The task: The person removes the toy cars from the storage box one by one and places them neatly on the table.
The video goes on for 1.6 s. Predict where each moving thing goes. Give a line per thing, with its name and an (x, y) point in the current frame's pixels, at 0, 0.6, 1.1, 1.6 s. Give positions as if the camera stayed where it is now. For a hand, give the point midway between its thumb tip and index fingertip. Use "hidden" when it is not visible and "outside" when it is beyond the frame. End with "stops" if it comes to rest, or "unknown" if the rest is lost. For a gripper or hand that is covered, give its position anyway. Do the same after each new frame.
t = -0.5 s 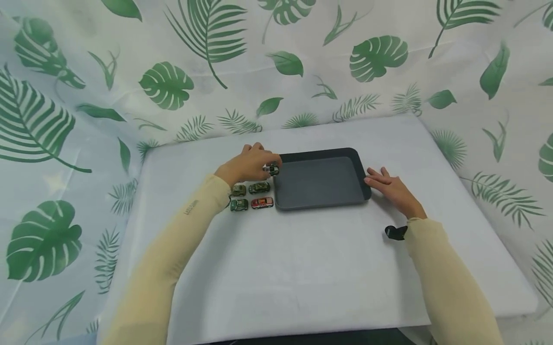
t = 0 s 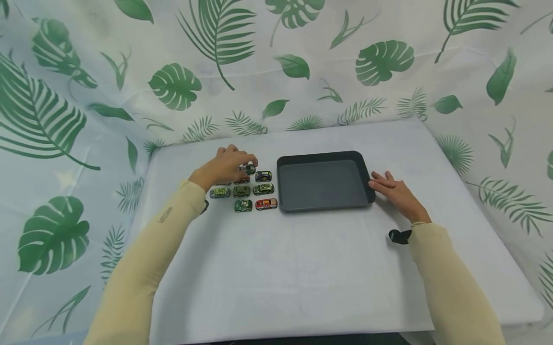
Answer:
dark green and white toy car: (247, 169) (226, 184) (221, 198) (222, 205)
left hand: (261, 172) (240, 186) (235, 199) (235, 205)

